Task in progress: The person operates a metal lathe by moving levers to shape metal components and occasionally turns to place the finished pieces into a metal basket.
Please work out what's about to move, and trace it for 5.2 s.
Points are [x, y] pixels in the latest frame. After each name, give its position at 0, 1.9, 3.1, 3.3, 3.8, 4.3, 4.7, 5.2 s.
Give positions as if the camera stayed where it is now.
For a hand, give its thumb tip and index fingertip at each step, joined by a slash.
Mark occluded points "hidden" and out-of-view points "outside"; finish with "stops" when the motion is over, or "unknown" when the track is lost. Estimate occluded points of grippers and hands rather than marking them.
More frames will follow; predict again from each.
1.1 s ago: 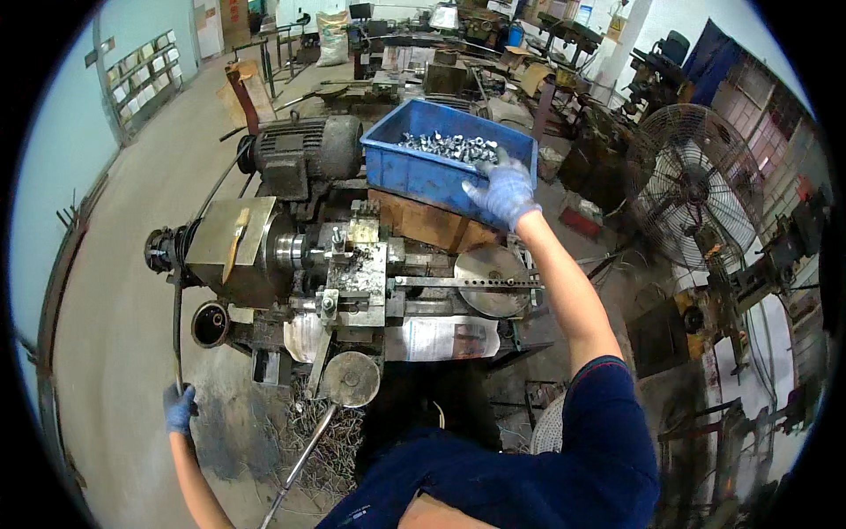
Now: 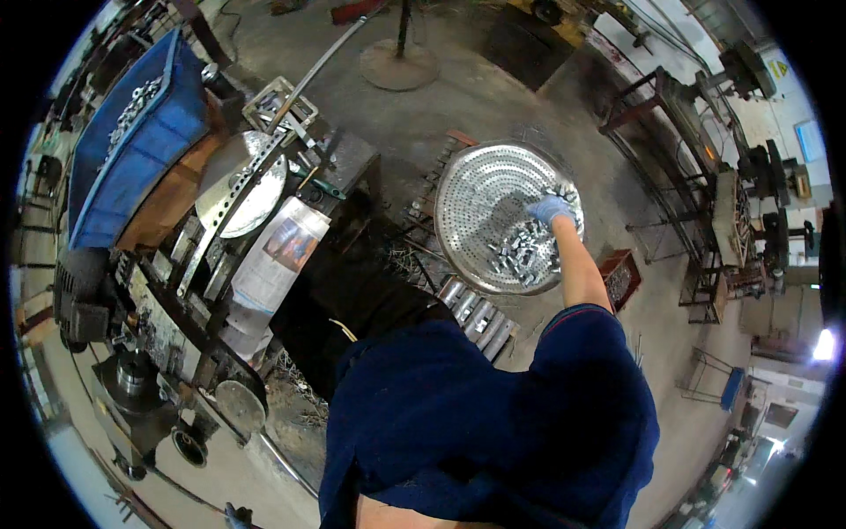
long curved steel clamping lever: [178, 485] [219, 519] [211, 517] stops
steel feed lever with large disc hub: [311, 77] hidden [336, 67] [336, 69] [389, 109] [390, 140] [372, 108] [319, 72]
lathe tool carriage: [165, 324] [165, 324] [165, 324] [165, 324] [158, 341] [151, 342] [151, 345] [164, 328]
small metal fitting: [533, 212] [128, 339] [139, 344] stops
left hand: [229, 505]/[227, 503] outside [239, 436]/[237, 436] [262, 460]/[256, 456] [308, 443]/[303, 442] [305, 443]/[299, 439] [307, 448]/[301, 444] [247, 439]/[242, 438]
right hand: [530, 209]/[543, 207] [136, 355]/[132, 336] [315, 102]/[304, 76] [324, 91]/[317, 69] [428, 108]/[442, 93] [429, 148]/[448, 136] [383, 99]/[391, 78] [347, 124]/[358, 91]

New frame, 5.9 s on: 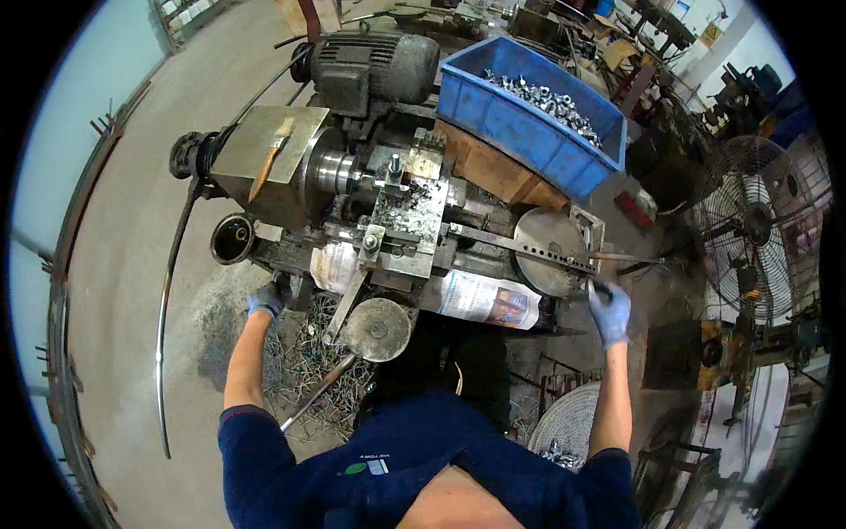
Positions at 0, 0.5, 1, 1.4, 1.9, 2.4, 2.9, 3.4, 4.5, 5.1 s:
long curved steel clamping lever: [168, 284] [165, 286] [193, 273] [195, 242] [178, 250] [179, 234] [190, 266] [190, 266] [187, 295] [153, 291]
small metal fitting: [360, 176] [356, 171] [358, 174] [573, 134] hidden hidden hidden hidden hidden hidden
small metal fitting: hidden hidden hidden hidden hidden [584, 456] [602, 387] [432, 291] [354, 175] [381, 166]
left hand: [282, 293]/[274, 290] [149, 305]/[142, 304] [203, 326]/[198, 329] [198, 310]/[195, 313] [180, 304]/[180, 305] [184, 296]/[183, 302] [215, 315]/[208, 300] [412, 289]/[439, 292] [194, 339]/[200, 352] [146, 314]/[144, 312]
right hand: [589, 286]/[597, 284] [345, 207]/[364, 180] [357, 185]/[382, 171] [555, 155]/[575, 137] [635, 380]/[635, 387] [589, 449]/[597, 455] [601, 387]/[604, 387] [434, 336]/[433, 317] [342, 199]/[365, 174] [369, 164]/[379, 158]

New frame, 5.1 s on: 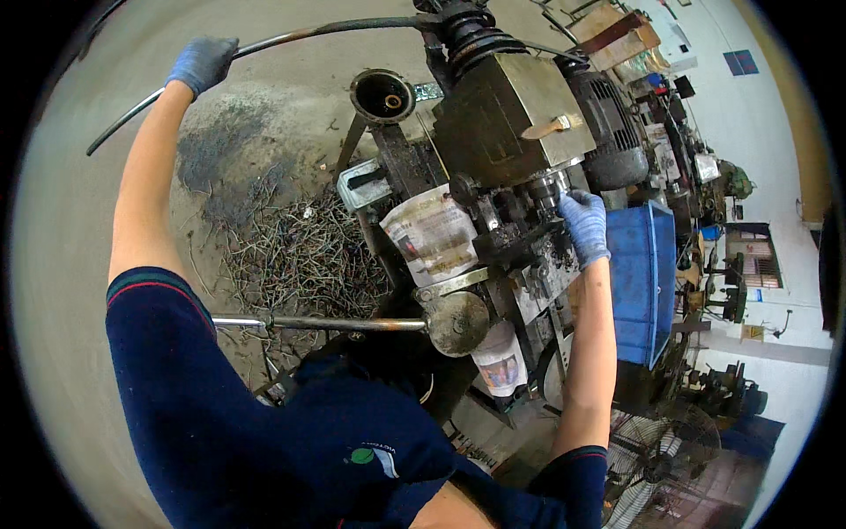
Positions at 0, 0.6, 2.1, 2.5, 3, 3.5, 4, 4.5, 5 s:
long curved steel clamping lever: [271, 42] [306, 54] [306, 54] [306, 54] [306, 54] [306, 54] [306, 54] [333, 72] [344, 66]
steel feed lever with small disc hub: [344, 323] [344, 323] [357, 296] [361, 302] [349, 317] stops
steel feed lever with large disc hub: [588, 416] [588, 416] [520, 433] [531, 426] [578, 411] stops
small metal fitting: [556, 206] [549, 204] [549, 204] [549, 204] [549, 204] [549, 204] [549, 204] [537, 187] [592, 246]
left hand: [228, 52]/[227, 48] [349, 176]/[345, 164] [329, 296]/[334, 283] [329, 303]/[331, 289] [363, 225]/[361, 220] [354, 179]/[340, 166] [350, 153]/[345, 143] [267, 122]/[244, 118] [275, 114]/[271, 111]
right hand: [553, 196]/[557, 197] [588, 359]/[591, 360] [505, 457]/[504, 467] [527, 440]/[533, 446] [553, 402]/[574, 407] [497, 427]/[499, 429] [590, 323]/[599, 317] [517, 209]/[525, 199] [592, 255]/[599, 263]

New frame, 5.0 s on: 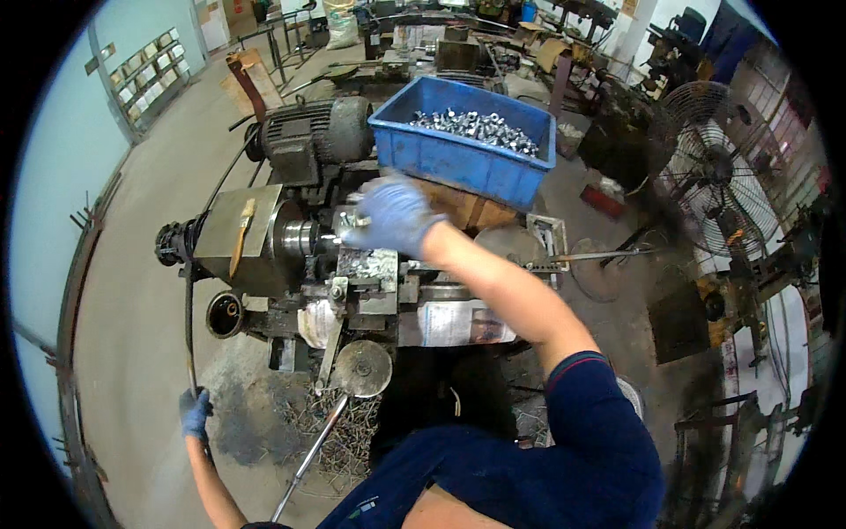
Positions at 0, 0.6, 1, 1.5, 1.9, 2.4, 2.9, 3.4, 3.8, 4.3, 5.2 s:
long curved steel clamping lever: [189, 337] [186, 326] [179, 315] [177, 317] [171, 335] [190, 349] [193, 354] [195, 380] [174, 359] stops
small metal fitting: hidden hidden hidden [596, 450] [599, 443] [630, 379] [342, 251] [311, 234] [319, 229] [322, 237] [322, 237]
left hand: [205, 390]/[204, 390] [199, 382]/[198, 382] [194, 374]/[197, 381] [196, 364]/[198, 371] [183, 376]/[185, 382] [203, 385]/[202, 388] [212, 414]/[208, 413] [215, 431]/[207, 433] [174, 408]/[171, 403] [181, 365]/[174, 357] [300, 420]/[296, 408]
right hand: [345, 235]/[375, 216] [565, 206]/[574, 199] [630, 404]/[630, 412] [600, 440]/[605, 448] [601, 434]/[606, 443] [641, 366]/[631, 372] [335, 270]/[345, 249] [291, 256]/[312, 238] [300, 247]/[317, 232] [354, 255]/[363, 241] [599, 277]/[611, 262]

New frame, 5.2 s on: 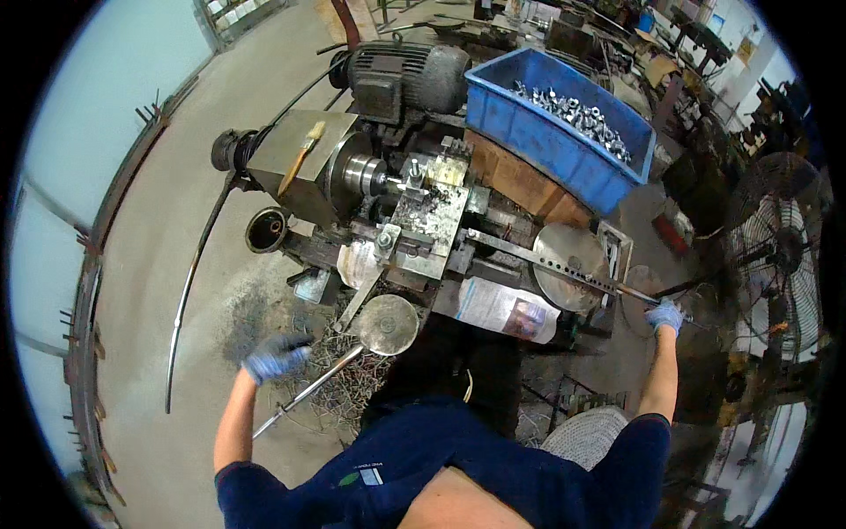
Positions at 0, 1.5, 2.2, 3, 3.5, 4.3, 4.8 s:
long curved steel clamping lever: [194, 264] [194, 264] [194, 264] [222, 257] [226, 242] [225, 118] [208, 229]
steel feed lever with large disc hub: [644, 299] [645, 276] [655, 281] stops
small metal fitting: [390, 181] [390, 181] [390, 181] [371, 178] [542, 143] hidden hidden
left hand: [309, 354]/[310, 340] [299, 301]/[295, 294] [309, 291]/[303, 288] [226, 313]/[218, 317] [228, 296]/[228, 296] [230, 277]/[227, 286] [201, 281]/[196, 292]
right hand: [648, 311]/[664, 301] [612, 296]/[638, 286] [585, 271]/[593, 267] [368, 212]/[375, 187] [526, 145]/[552, 154] [589, 457]/[592, 467] [597, 466]/[599, 472]

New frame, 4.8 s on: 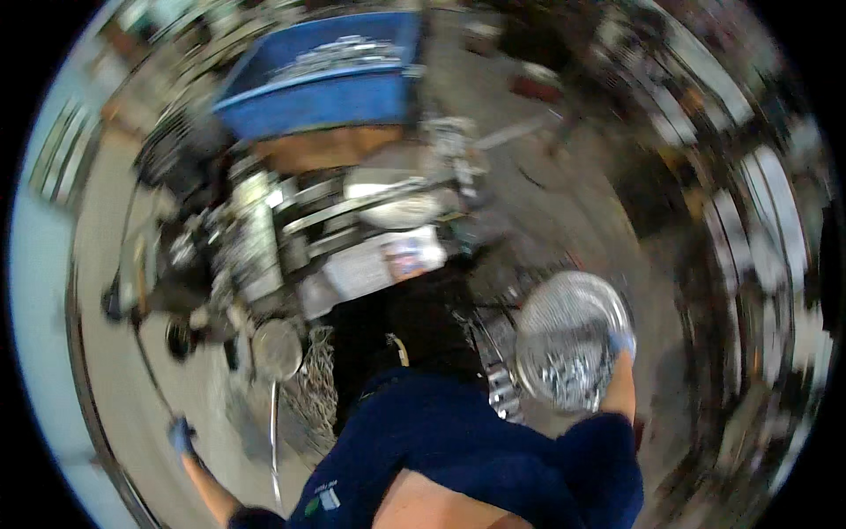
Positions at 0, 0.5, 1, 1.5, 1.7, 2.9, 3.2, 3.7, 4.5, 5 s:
long curved steel clamping lever: [151, 373] [169, 373] [180, 398] [171, 402] [160, 415] [156, 407] stops
steel feed lever with small disc hub: [274, 426] [274, 426] [274, 426] [274, 426] [274, 426] [274, 426] [274, 426] [293, 392] [308, 400] [326, 405]
steel feed lever with large disc hub: [509, 134] [509, 134] [509, 134] [509, 134] [509, 134] [509, 139] [517, 152] [519, 218] [507, 140] [509, 139]
lathe tool carriage: [254, 238] [254, 238] [254, 238] [254, 238] [254, 238] [254, 238] [274, 243] [267, 238] [287, 235] [303, 232]
small metal fitting: hidden [507, 212] [228, 233] [223, 229] [229, 225] [231, 235] stops
left hand: [180, 413]/[184, 424] [200, 402]/[200, 403] [232, 445]/[227, 446] [218, 433]/[213, 435] [192, 441]/[189, 440] [248, 379]/[245, 374] [262, 406]/[259, 394] [304, 400]/[298, 402] [306, 406]/[307, 408] [251, 349]/[247, 353]
right hand: [608, 329]/[617, 331] [501, 228]/[500, 220] [232, 270]/[231, 238] [212, 260]/[212, 236] [217, 261]/[214, 238] [489, 158]/[496, 129] [526, 160]/[536, 140] [537, 235]/[556, 237] [493, 148]/[506, 128] [494, 259]/[506, 250]

